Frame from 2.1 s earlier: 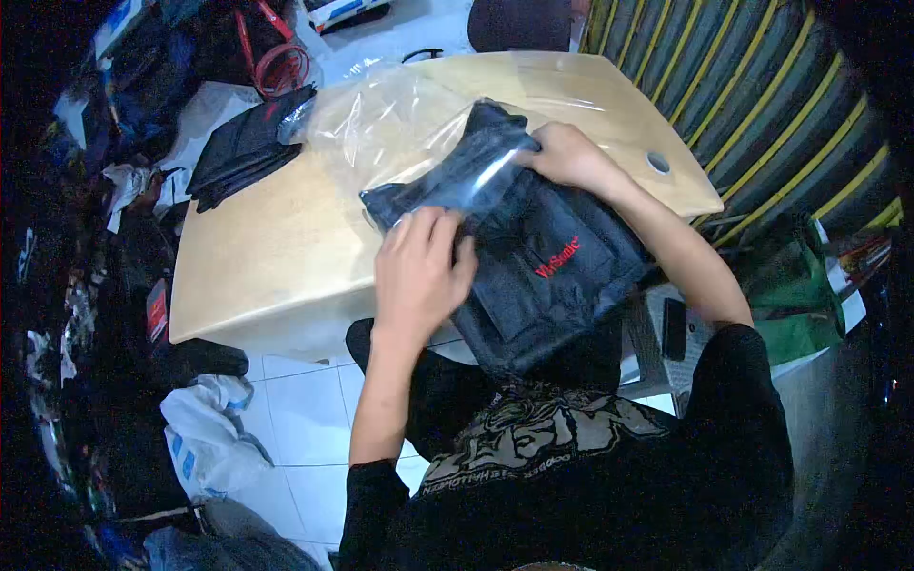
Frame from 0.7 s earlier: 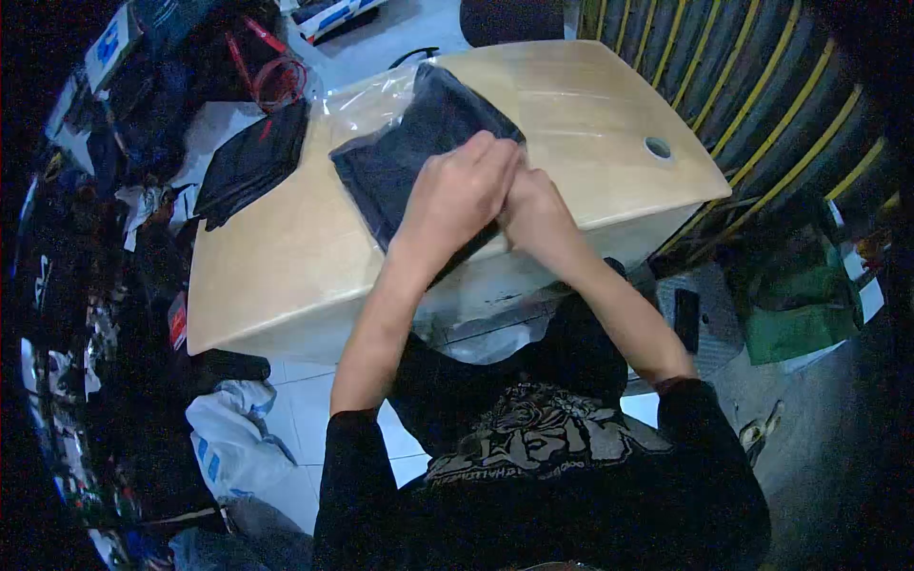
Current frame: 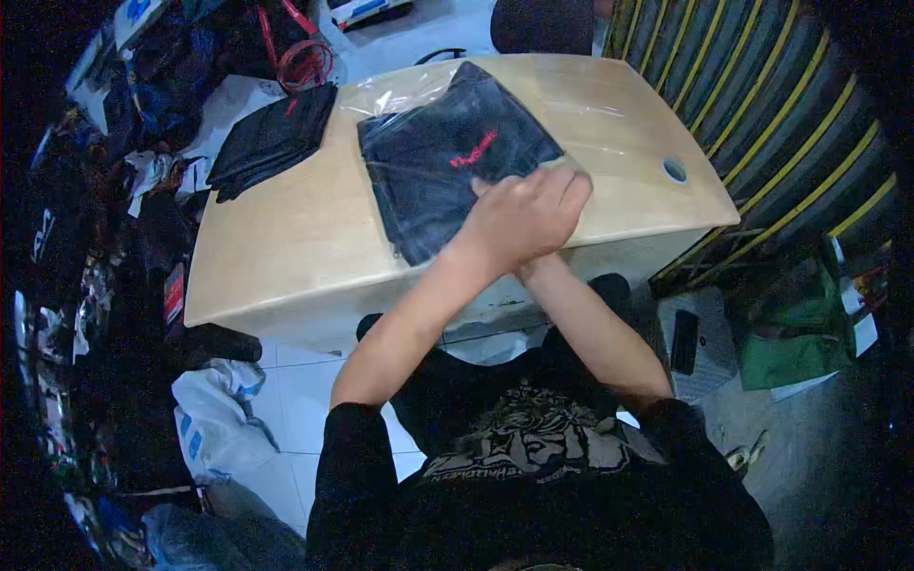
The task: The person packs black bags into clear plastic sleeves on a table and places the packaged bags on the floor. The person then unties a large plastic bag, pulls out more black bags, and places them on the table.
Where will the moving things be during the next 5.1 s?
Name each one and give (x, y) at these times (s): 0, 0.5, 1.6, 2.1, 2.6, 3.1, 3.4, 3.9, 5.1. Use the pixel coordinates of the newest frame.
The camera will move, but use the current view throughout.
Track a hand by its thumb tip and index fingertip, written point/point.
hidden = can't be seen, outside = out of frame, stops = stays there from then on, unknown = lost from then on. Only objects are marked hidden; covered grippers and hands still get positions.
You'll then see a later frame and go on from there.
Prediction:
black ViewSonic bag: (454, 157) (441, 149) (444, 168) (447, 165) (444, 156) (450, 198) (451, 200) (448, 208) (394, 182)
clear plastic sleeve: (454, 160) (465, 192) (460, 212) (465, 206) (459, 199) (459, 225) (462, 236) (458, 237) (397, 200)
left hand: (574, 198)/(574, 187) (560, 281)/(568, 260) (409, 111)/(387, 105) (419, 105)/(392, 87) (440, 163)/(412, 142) (389, 290)/(353, 277) (407, 302)/(409, 309) (416, 322)/(413, 323) unknown
right hand: (489, 183)/(477, 180) (460, 176)/(452, 172) (441, 100)/(446, 85) (447, 105)/(452, 85) (480, 169)/(482, 137) (561, 234)/(568, 213) (574, 242)/(587, 236) (563, 271)/(555, 275) (848, 248)/(856, 187)

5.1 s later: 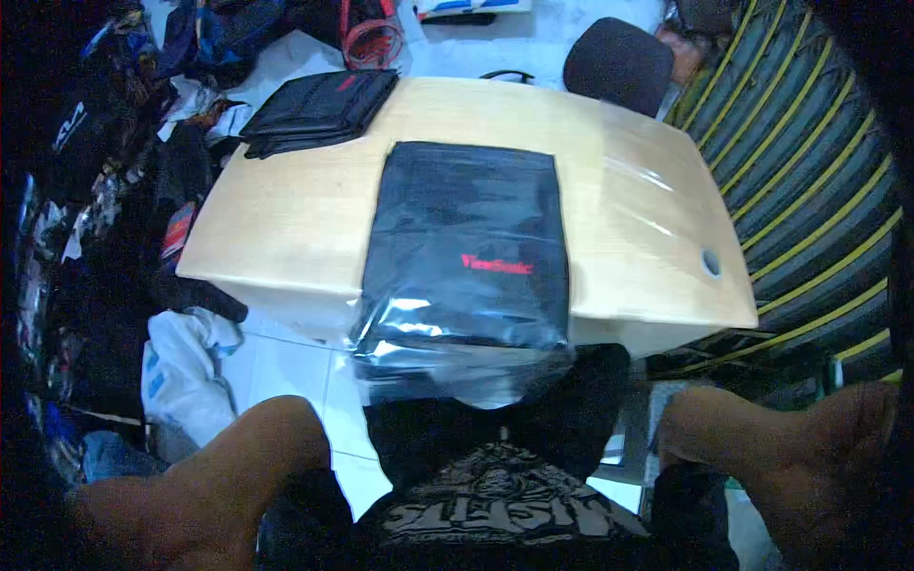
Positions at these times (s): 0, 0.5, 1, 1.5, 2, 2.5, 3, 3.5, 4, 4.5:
black ViewSonic bag: (468, 246) (468, 246) (453, 249) (228, 434) (334, 539) outside outside hidden hidden hidden
clear plastic sleeve: (466, 271) (466, 271) (452, 283) (249, 445) (332, 544) outside outside hidden hidden hidden
clear plastic sleeve: (650, 203) (650, 203) (650, 203) (650, 203) (650, 203) (650, 203) (650, 203) (650, 203) (662, 221) (706, 218)

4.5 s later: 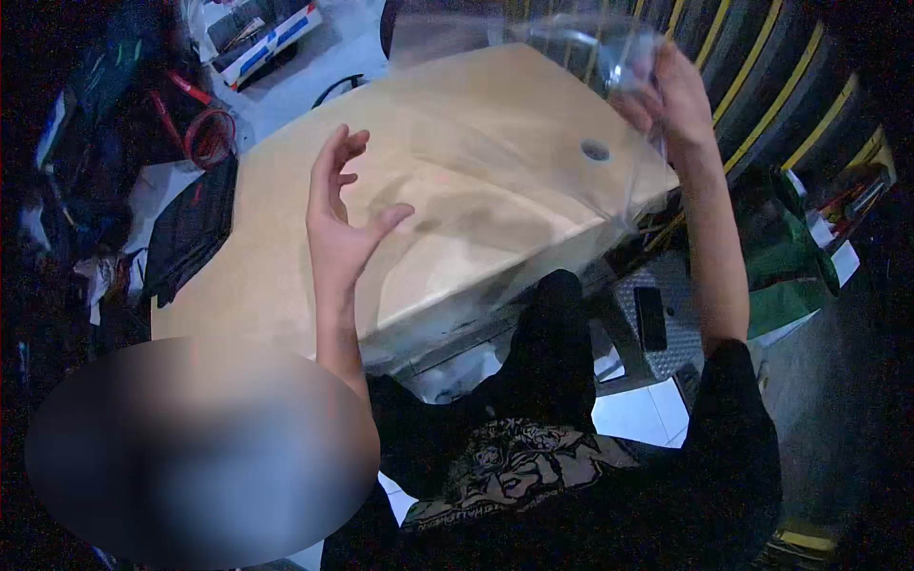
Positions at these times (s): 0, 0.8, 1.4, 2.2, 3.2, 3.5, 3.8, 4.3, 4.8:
clear plastic sleeve: (521, 128) (397, 188) (369, 192) (347, 211) (346, 243) (309, 275) (346, 255) (360, 227) (352, 226)
left hand: (413, 204)/(351, 131) (323, 300)/(313, 289) (316, 276)/(297, 282) (358, 267)/(343, 259) (271, 159)/(294, 161) (186, 202)/(212, 168) (207, 211)/(226, 177) (258, 172)/(287, 151) (242, 218)/(268, 185)
right hand: (659, 44)/(636, 68) (382, 44)/(391, 57) (410, 300)/(397, 270) (350, 235)/(349, 229) (380, 405)/(363, 395) (399, 407)/(384, 400) (419, 390)/(416, 381) (399, 251)/(394, 225) (412, 250)/(445, 207)

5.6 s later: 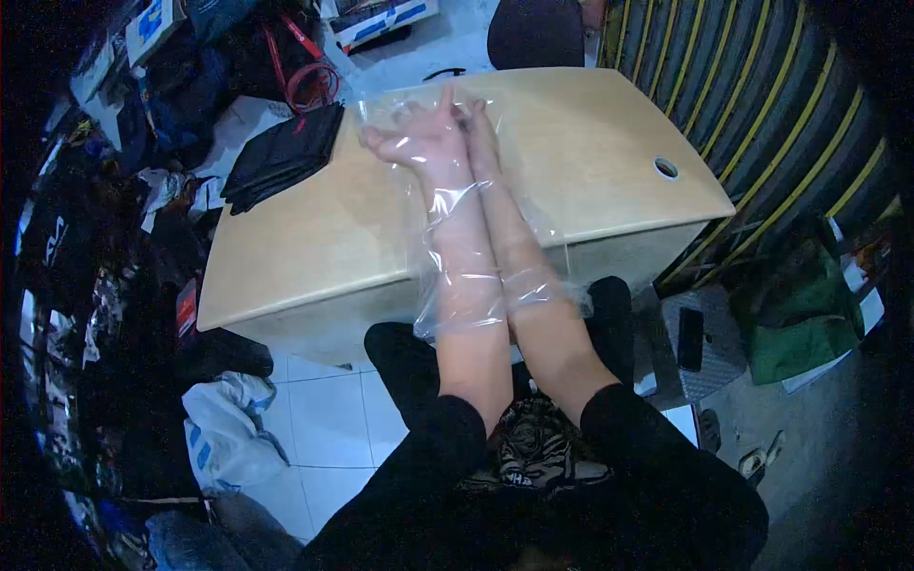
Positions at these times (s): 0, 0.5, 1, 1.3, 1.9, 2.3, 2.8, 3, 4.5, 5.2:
clear plastic sleeve: (471, 214) (452, 219) (461, 212) (452, 179) (431, 166) (439, 141) (428, 126) stops
black ViewSonic bag: (283, 151) (283, 151) (283, 151) (283, 151) (283, 151) (283, 151) (279, 151) (274, 157) (291, 169) (283, 308)
left hand: (362, 126)/(377, 102) (336, 150)/(353, 137) (375, 122)/(382, 122) (396, 107)/(400, 124) (452, 310)/(465, 256) (286, 166)/(292, 163) (274, 171)/(270, 181) (269, 181)/(269, 182) (262, 187)/(260, 186) (239, 330)/(239, 324)
right hand: (479, 117)/(478, 109) (444, 126)/(475, 107) (460, 255)/(487, 197) (477, 236)/(508, 173) (470, 201)/(454, 163) (497, 218)/(474, 207) (574, 276)/(514, 263) (561, 245)/(499, 231) (494, 125)/(477, 130) (279, 247)/(292, 251)

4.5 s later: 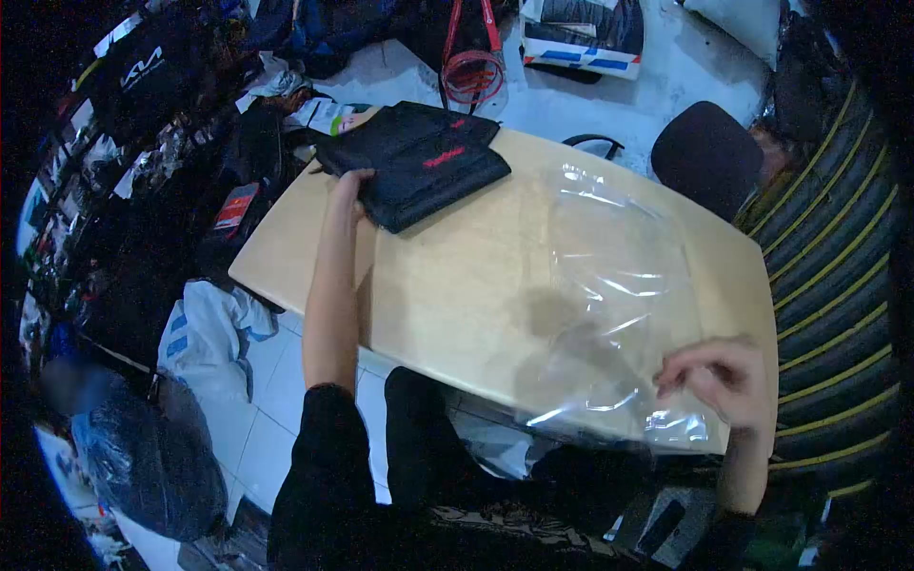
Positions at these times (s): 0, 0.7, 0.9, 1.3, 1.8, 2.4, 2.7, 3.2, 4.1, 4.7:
clear plastic sleeve: (621, 300) (621, 300) (621, 300) (621, 300) (621, 300) (653, 354) (648, 353) (625, 329) (607, 320) (611, 349)
black ViewSonic bag: (414, 168) (330, 339) (282, 323) (282, 259) (482, 461) (647, 561) (658, 518) (616, 470) (605, 431) (615, 438)
left hand: (373, 170)/(371, 164) (272, 331)/(274, 313) (236, 327)/(218, 291) (155, 192)/(87, 190) unknown
right hand: (687, 377)/(667, 364) (360, 275)/(372, 278) (306, 269)/(318, 239) (104, 206)/(179, 135) (783, 377)/(843, 241) outside/(687, 496) (657, 498)/(698, 411) (649, 420)/(663, 382) (702, 440)/(668, 415) (657, 471)/(643, 453)

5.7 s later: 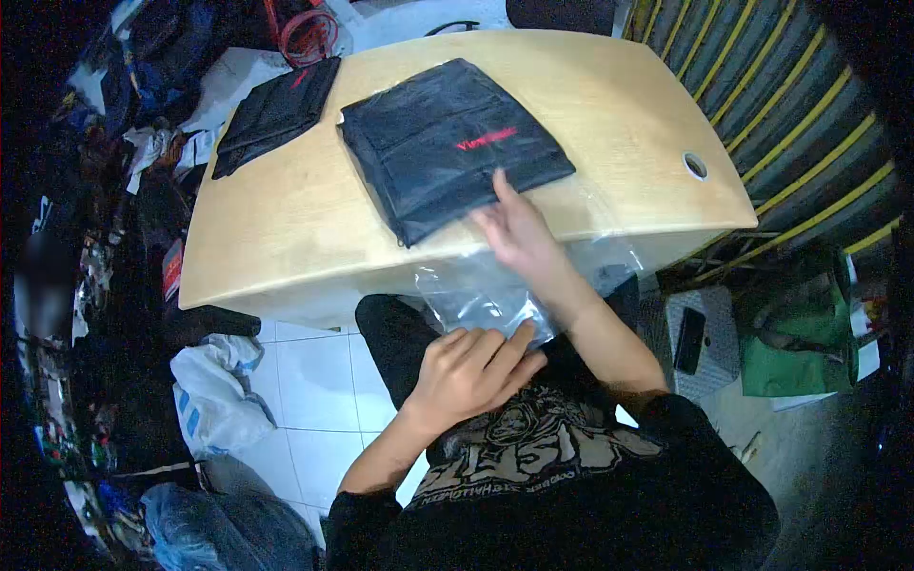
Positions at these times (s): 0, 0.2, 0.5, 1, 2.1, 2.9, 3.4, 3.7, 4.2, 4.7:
clear plastic sleeve: (478, 200) (474, 206) (488, 208) (478, 213) (476, 218) (472, 229) (467, 228) (395, 277) (346, 482) outside
black ViewSonic bag: (454, 147) (442, 149) (467, 156) (457, 171) (457, 176) (462, 191) (460, 197) (377, 250) (296, 473) outside
left hand: (525, 358)/(524, 331) (443, 283)/(437, 268) (397, 79)/(369, 67) (404, 103)/(378, 100) (409, 287)/(389, 278) (398, 302)/(402, 307) (392, 304)/(404, 311) (290, 383)/(304, 382) (315, 521)/(315, 512) outside
right hand: (498, 176)/(482, 185) (514, 333)/(494, 306) (438, 83)/(426, 57) (432, 91)/(436, 77) (567, 242)/(581, 210) (577, 260)/(567, 270) (584, 259)/(571, 273) (542, 250)/(524, 260) (324, 400)/(330, 408) (352, 388)/(356, 392)

